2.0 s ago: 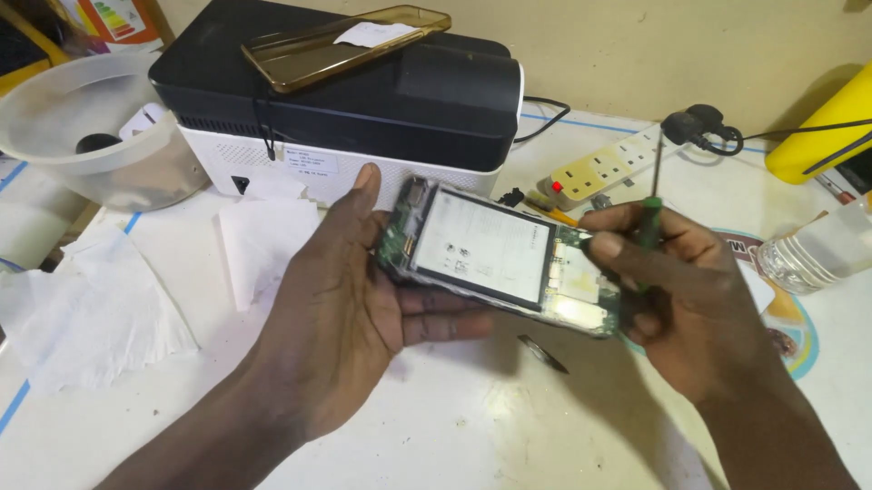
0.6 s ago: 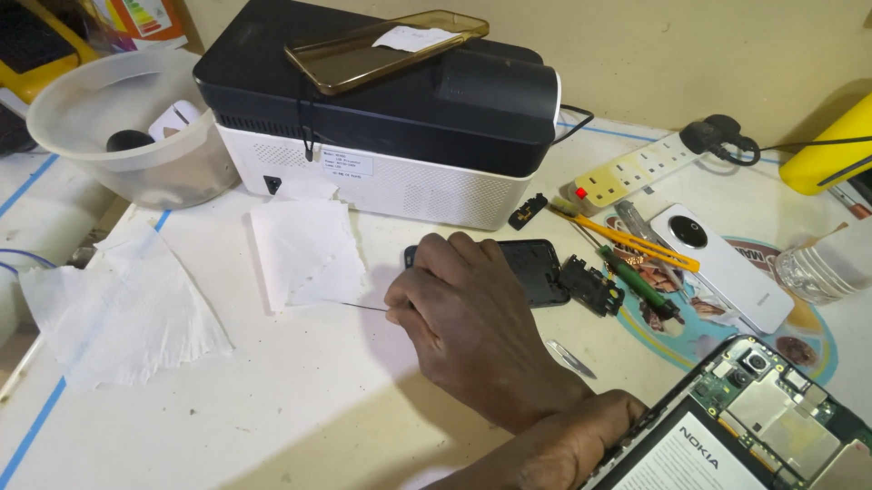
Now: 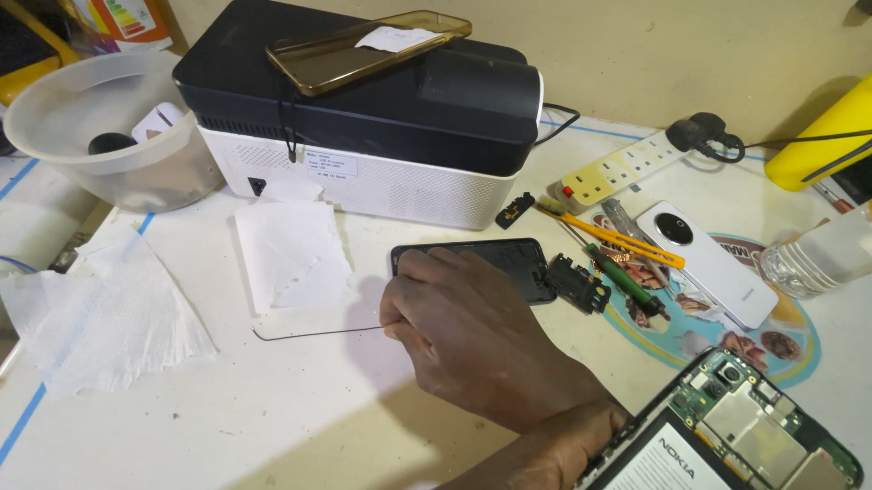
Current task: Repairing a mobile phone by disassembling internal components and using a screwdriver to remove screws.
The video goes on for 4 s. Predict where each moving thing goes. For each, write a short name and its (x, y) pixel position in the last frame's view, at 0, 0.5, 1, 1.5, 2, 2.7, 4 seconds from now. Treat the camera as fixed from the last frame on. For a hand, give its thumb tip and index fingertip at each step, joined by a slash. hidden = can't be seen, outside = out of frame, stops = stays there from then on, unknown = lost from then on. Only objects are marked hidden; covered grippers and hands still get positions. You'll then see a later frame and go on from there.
opened Nokia phone: hidden hidden (633, 400) (531, 334) (529, 320) (518, 325) (494, 307)
thin black antenna cable: (347, 331) (346, 338) (492, 270) (659, 192) (640, 237) (589, 314) (567, 286)
right hand: (395, 328)/(402, 336) (408, 338)/(412, 338) (578, 284)/(605, 268) (680, 234)/(664, 231) (661, 258)/(652, 235) (609, 316)/(603, 302) (598, 274)/(589, 266)

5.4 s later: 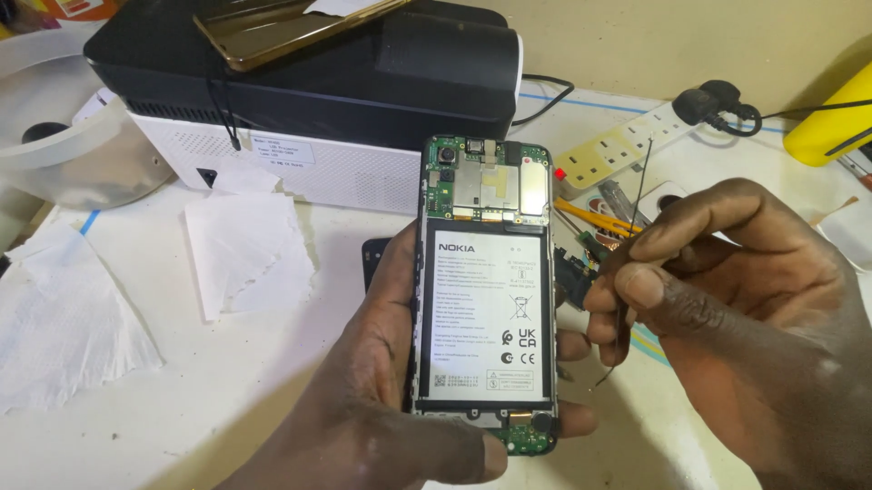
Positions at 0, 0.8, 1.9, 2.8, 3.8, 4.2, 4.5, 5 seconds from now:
opened Nokia phone: (485, 297) (466, 279) (424, 252) (463, 364) (502, 375) (511, 384) (504, 392) (467, 453)
thin black antenna cable: (629, 259) (560, 350) (605, 297) (581, 288) (576, 284) (652, 295) (627, 316) (616, 364)
left hand: (424, 224)/(567, 289) (417, 357)/(441, 204) (486, 372)/(435, 179) (453, 385)/(458, 331) (507, 403)/(459, 292) (558, 433)/(484, 289) (538, 441)/(474, 354) (495, 380)/(495, 384)
right hand: (630, 282)/(652, 261) (567, 360)/(575, 331) (532, 367)/(546, 211) (526, 300)/(514, 289) (520, 296)/(514, 277) (604, 328)/(601, 329) (600, 354)/(593, 348) (542, 401)/(565, 377)

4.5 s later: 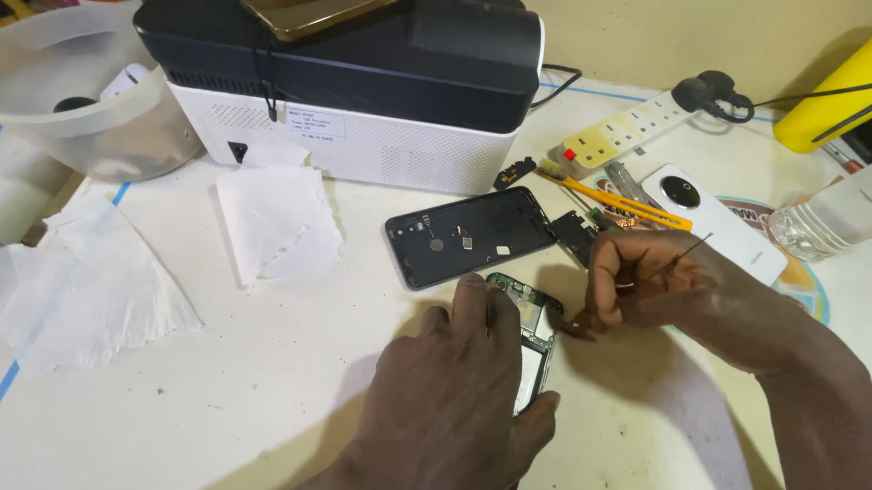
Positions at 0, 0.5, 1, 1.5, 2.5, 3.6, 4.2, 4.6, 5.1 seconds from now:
opened Nokia phone: (526, 354) (502, 399) (526, 360) (562, 322) (556, 315) (563, 311) stops
thin black antenna cable: (640, 280) (637, 316) (612, 383) (622, 394) hidden hidden (650, 413) (644, 414) (664, 370)
left hand: (559, 397)/(496, 320) (527, 332)/(526, 337) (506, 473)/(524, 403) (537, 400)/(526, 385) (479, 375)/(524, 378) (506, 397)/(512, 409) (512, 426)/(519, 406) (498, 423)/(523, 410) (536, 417)/(529, 404)
right hand: (615, 317)/(609, 311) (568, 354)/(590, 330) (563, 392)/(559, 386) (591, 388)/(575, 397) (554, 412)/(541, 403) (578, 397)/(547, 409) (587, 410)/(573, 405) (598, 379)/(571, 404) (596, 393)/(588, 389)

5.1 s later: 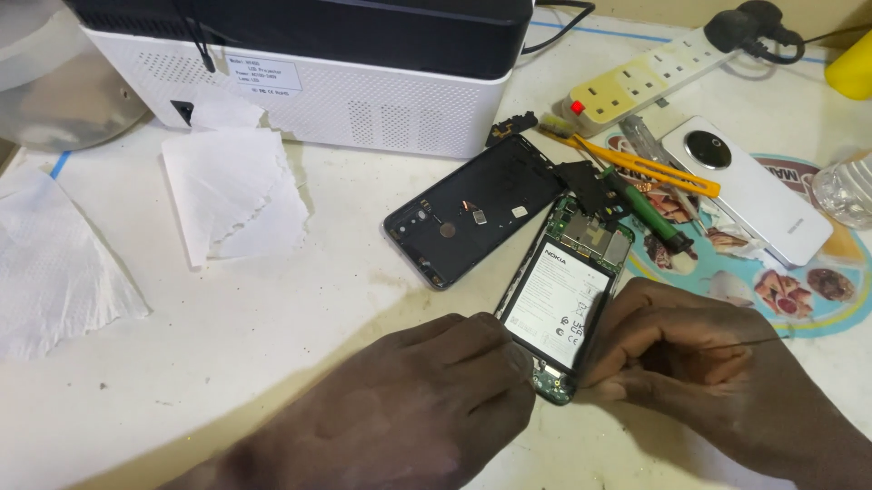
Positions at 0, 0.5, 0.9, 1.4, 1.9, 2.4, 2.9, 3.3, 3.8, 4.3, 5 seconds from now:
thin black antenna cable: (674, 365) (670, 360) (666, 349) (667, 350) (667, 351) (668, 366) (674, 401) stops
left hand: (517, 420)/(511, 404) (516, 420)/(529, 393) (515, 427)/(541, 391) (520, 425)/(541, 387) (523, 416)/(546, 383) (524, 407)/(543, 392) (495, 397)/(545, 401) (495, 390)/(563, 388) (487, 394)/(541, 402) (496, 395)/(537, 402) (487, 402)/(537, 402)
right hand: (593, 388)/(584, 383) (594, 379)/(579, 385) (590, 379)/(580, 381) (589, 383)/(578, 385) (589, 381)/(580, 386) (578, 409)/(565, 388) (584, 403)/(557, 390) (592, 384)/(559, 381) (591, 385)/(561, 377) stops

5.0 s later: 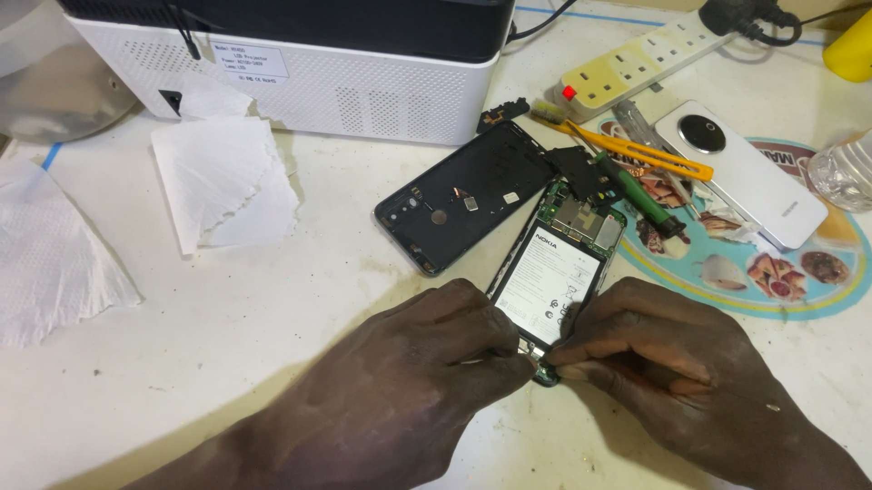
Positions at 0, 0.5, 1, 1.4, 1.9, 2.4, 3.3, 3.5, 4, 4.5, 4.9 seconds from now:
thin black antenna cable: (661, 376) (661, 375) (662, 376) (661, 377) (668, 349) (654, 340) (611, 314) (598, 310) (590, 304) stops
left hand: (476, 384)/(524, 383) (481, 384)/(522, 381) (482, 396)/(532, 371) (489, 409)/(533, 379) (516, 416)/(540, 366) (529, 435)/(559, 361) (539, 396)/(572, 370) (540, 406)/(572, 366) (548, 422)/(564, 368) (570, 394)/(554, 392) (561, 423)/(561, 397)
right hand: (578, 364)/(550, 356) (575, 365)/(548, 357) (574, 366)/(551, 360) (578, 367)/(554, 360) (598, 368)/(590, 345) (596, 354)/(602, 359) (611, 324)/(600, 313) (602, 316)/(605, 297) (595, 312)/(598, 290) (602, 298)/(594, 276) (601, 301)/(595, 274)

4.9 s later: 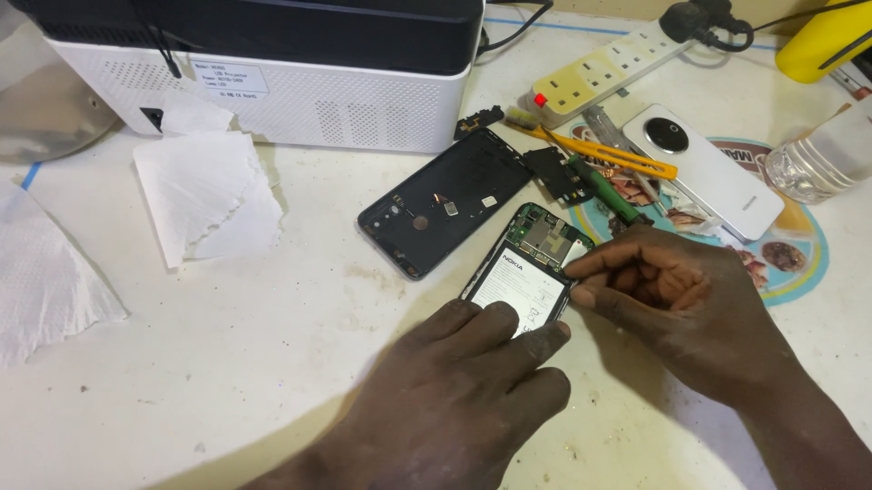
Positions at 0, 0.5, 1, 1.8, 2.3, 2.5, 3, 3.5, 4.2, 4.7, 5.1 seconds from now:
opened Nokia phone: (518, 289) (494, 300) (471, 311) (473, 305) (468, 304) stops
thin black antenna cable: (561, 299) (558, 317) (521, 347) (509, 352) (518, 344) stops
left hand: (538, 414)/(537, 390) (517, 388)/(540, 382) (507, 374)/(508, 390) (511, 376)/(521, 334) (520, 353)/(508, 347) (516, 346)/(511, 345) (516, 338)/(505, 355) (504, 335)/(495, 354) (509, 335)/(495, 356) (506, 340)/(494, 360) (496, 349)/(515, 352)
right hand: (576, 297)/(569, 273) (593, 291)/(588, 261) (557, 333)/(554, 318) (544, 333)/(542, 329) (550, 332)/(541, 334) (547, 328)/(539, 332) (544, 339)/(542, 327) (547, 338)/(536, 327) (547, 336)/(536, 327) (549, 333)/(535, 332) (562, 334)/(531, 333)

